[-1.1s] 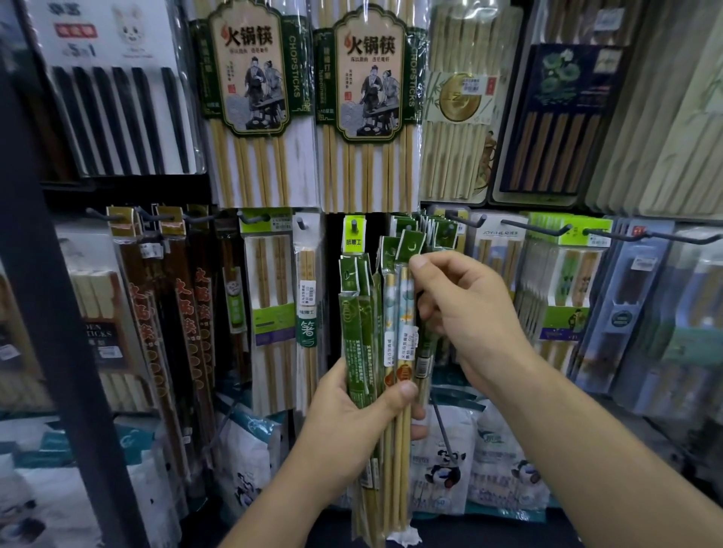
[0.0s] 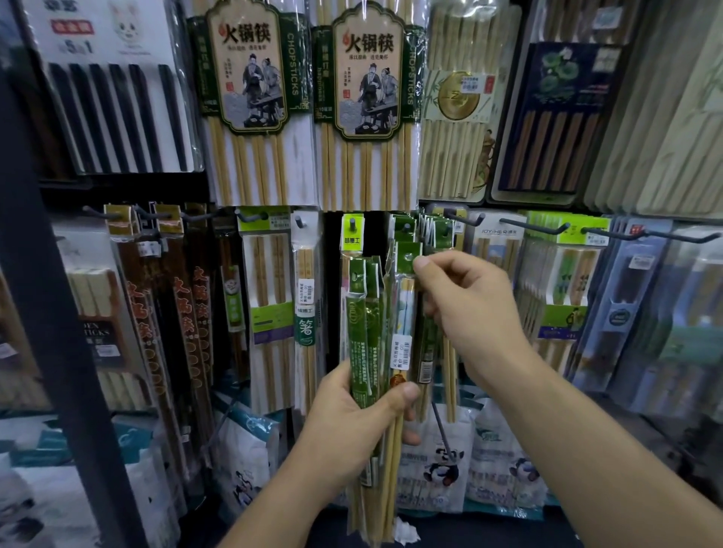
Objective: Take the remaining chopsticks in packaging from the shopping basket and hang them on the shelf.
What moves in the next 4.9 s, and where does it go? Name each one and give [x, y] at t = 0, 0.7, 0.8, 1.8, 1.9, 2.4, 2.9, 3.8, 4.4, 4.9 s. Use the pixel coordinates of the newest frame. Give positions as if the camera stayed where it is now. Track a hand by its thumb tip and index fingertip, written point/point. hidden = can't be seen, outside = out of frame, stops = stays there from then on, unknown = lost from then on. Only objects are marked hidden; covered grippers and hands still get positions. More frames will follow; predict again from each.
bunch of green chopstick packs: [365, 395] [360, 396] [359, 396] [354, 394] [353, 395] [361, 394] [351, 385] [356, 393] [360, 396] [352, 396]
green-topped chopstick pack: [398, 382] [440, 332] [440, 332] hidden hidden hidden hidden hidden hidden hidden
green-topped chopstick pack: hidden [386, 377] [388, 377] [437, 335] [438, 335] [436, 343] [436, 343] hidden hidden hidden
green-topped chopstick pack: hidden hidden hidden [371, 388] [373, 389] [387, 388] [419, 334] [440, 328] [430, 345] hidden
green-topped chopstick pack: hidden hidden hidden hidden hidden hidden hidden hidden [386, 383] [438, 337]
left hand: [415, 385]/[399, 374] [404, 379]/[392, 363] [407, 383]/[390, 364] [386, 362]/[394, 360] [388, 364]/[389, 364] [411, 378]/[390, 359] [379, 352]/[391, 360] [388, 361]/[385, 346] [385, 355]/[405, 366] [380, 350]/[404, 349]
right hand: [417, 257]/[411, 275] [459, 223]/[454, 257] [457, 227]/[452, 260] [458, 229]/[461, 262] [459, 228]/[459, 263] [411, 263]/[407, 290] [454, 233]/[442, 249] [462, 229]/[455, 259] [407, 273]/[400, 285] [459, 224]/[453, 255]

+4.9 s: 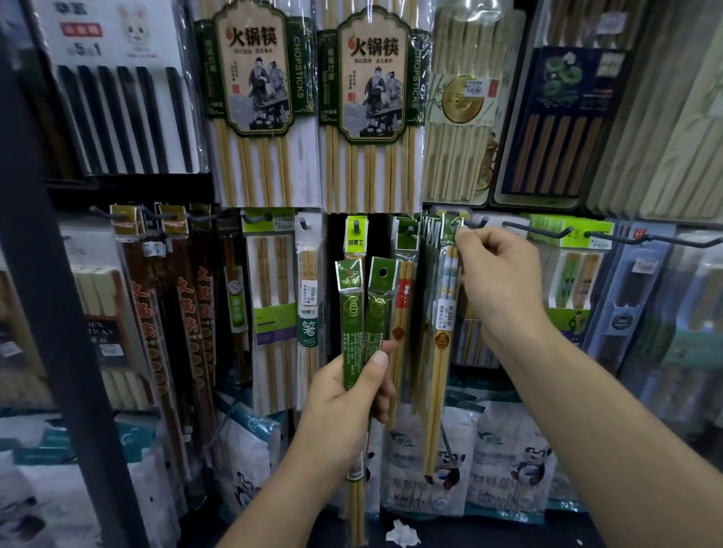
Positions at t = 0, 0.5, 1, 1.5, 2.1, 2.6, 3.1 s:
bunch of green chopstick packs: [355, 398] [359, 396] [361, 394] [360, 398] [413, 369] [448, 356] [448, 341]
green-topped chopstick pack: [369, 390] [377, 387] [419, 345] [448, 345] [448, 341] hidden hidden
left hand: [383, 351]/[408, 351] [393, 354]/[387, 354] [381, 346]/[397, 356] [381, 343]/[391, 367] [429, 302]/[445, 301] [451, 288]/[453, 286] [443, 293]/[431, 290]
right hand: [463, 227]/[456, 258] [451, 246]/[451, 260] [457, 243]/[438, 255] [463, 230]/[469, 269] [449, 244]/[441, 257] [458, 225]/[456, 244] [448, 266]/[452, 243]

